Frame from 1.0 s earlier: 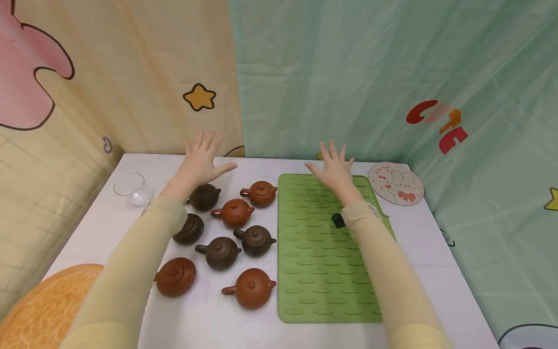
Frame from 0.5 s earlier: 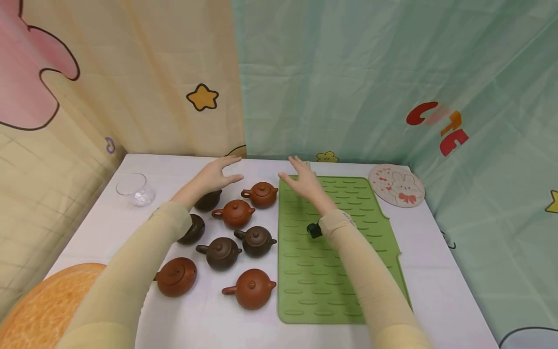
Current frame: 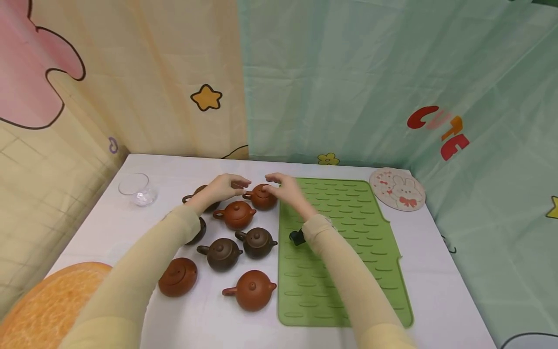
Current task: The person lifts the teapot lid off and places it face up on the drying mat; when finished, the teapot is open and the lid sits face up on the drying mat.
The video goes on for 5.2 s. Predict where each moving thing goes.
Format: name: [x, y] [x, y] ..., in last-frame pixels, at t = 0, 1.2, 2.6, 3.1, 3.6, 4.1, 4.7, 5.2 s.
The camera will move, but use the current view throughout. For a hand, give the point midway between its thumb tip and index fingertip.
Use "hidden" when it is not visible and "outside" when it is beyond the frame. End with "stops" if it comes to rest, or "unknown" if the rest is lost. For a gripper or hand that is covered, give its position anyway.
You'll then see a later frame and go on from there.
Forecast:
small red-brown teapot lid: [263, 191] [292, 178] [313, 196] stops
dark brown teapot lid: [257, 237] [257, 237] [257, 237] [257, 237] [257, 237] [257, 237] [257, 236] [292, 215]
left hand: [245, 187] [251, 192] [251, 190] [246, 182] [241, 227] [241, 236] stops
right hand: [262, 182] [292, 175] [315, 189] [321, 189] [291, 208] [254, 235] [252, 235] [294, 212]

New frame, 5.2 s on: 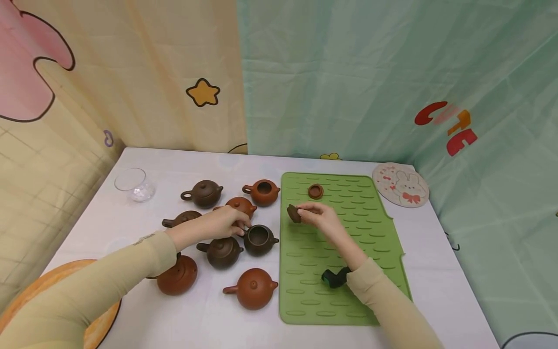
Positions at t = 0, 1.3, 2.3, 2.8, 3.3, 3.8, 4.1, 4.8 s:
dark brown teapot lid: [294, 213] [317, 219] [322, 217] stops
red-brown teapot lid: [255, 285] [255, 285] [255, 285] [255, 285] [255, 285] [254, 284] [279, 260] [310, 249]
left hand: [244, 234] [244, 234] [242, 236] [233, 287] stops
right hand: [296, 210] [320, 212] [324, 206] [272, 252] [248, 290] [249, 285] [281, 255] [310, 242]

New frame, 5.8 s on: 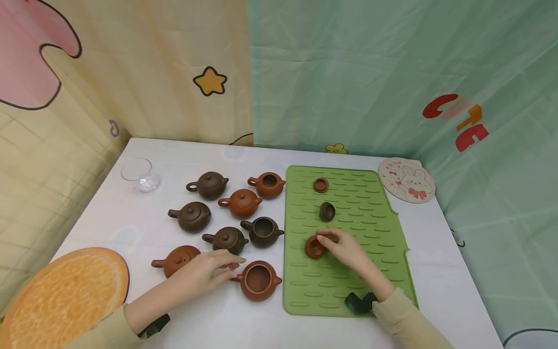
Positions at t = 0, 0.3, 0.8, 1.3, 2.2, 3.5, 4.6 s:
red-brown teapot lid: [243, 197] [243, 197] [243, 197] [243, 197] [258, 182] [354, 192] [354, 193]
left hand: [236, 270] [231, 245] [225, 194] [226, 197] [228, 198] [228, 198] [221, 198]
right hand: [316, 237] [313, 225] [259, 194] [237, 194] [261, 179] [358, 184] [362, 181]

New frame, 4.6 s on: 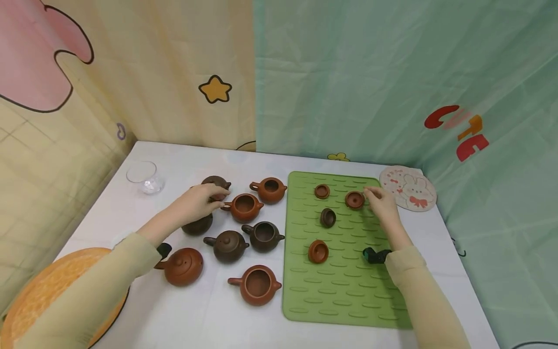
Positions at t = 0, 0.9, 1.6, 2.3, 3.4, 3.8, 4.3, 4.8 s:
dark brown teapot lid: [228, 240] [228, 240] [228, 239] [252, 227] [360, 232] [360, 236] stops
left hand: [223, 202] [216, 238] [214, 240] [216, 239] [216, 239] [216, 238] [216, 238] [191, 238]
right hand: [363, 187] [234, 236] [223, 244] [255, 223] [366, 227] [368, 233] [369, 232] [353, 219]

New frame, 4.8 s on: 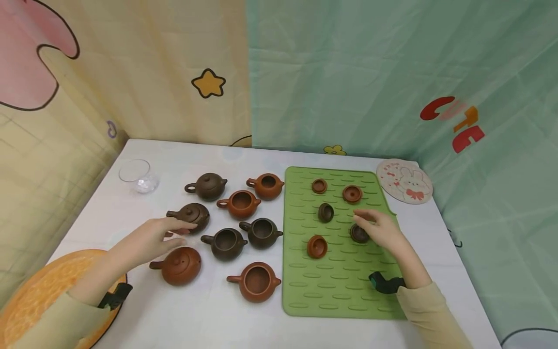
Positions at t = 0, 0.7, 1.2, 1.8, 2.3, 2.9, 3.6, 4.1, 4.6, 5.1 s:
red-brown teapot lid: [179, 262] [179, 262] [178, 264] [176, 262] [177, 262] [328, 236] [351, 257] stops
left hand: [188, 237] [164, 262] [162, 263] [161, 264] [163, 264] [164, 263] [164, 263] [163, 263] [164, 261] [164, 215]
right hand: [351, 214] [201, 240] [169, 267] [172, 264] [180, 259] [330, 234] [352, 252] [352, 256] [358, 250] [306, 211]

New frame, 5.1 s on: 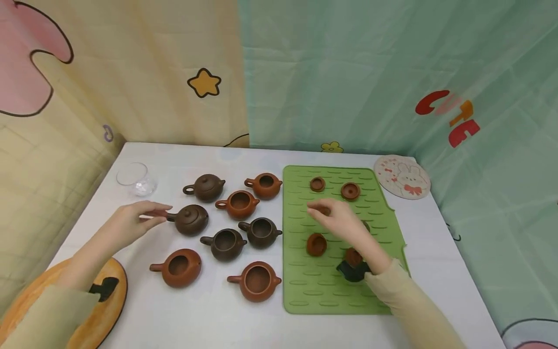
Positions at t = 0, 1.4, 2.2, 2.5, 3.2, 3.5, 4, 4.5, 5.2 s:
dark brown teapot lid: [190, 214] [188, 214] [241, 192] [308, 185] [379, 209] [382, 218] stops
left hand: [163, 217] [173, 216] [175, 215] [176, 217] [175, 217] [175, 217] [176, 216] [175, 207] [184, 181]
right hand: [305, 209] [182, 216] [241, 190] [308, 183] [384, 203] [386, 212] [387, 212] [387, 204] [267, 171]

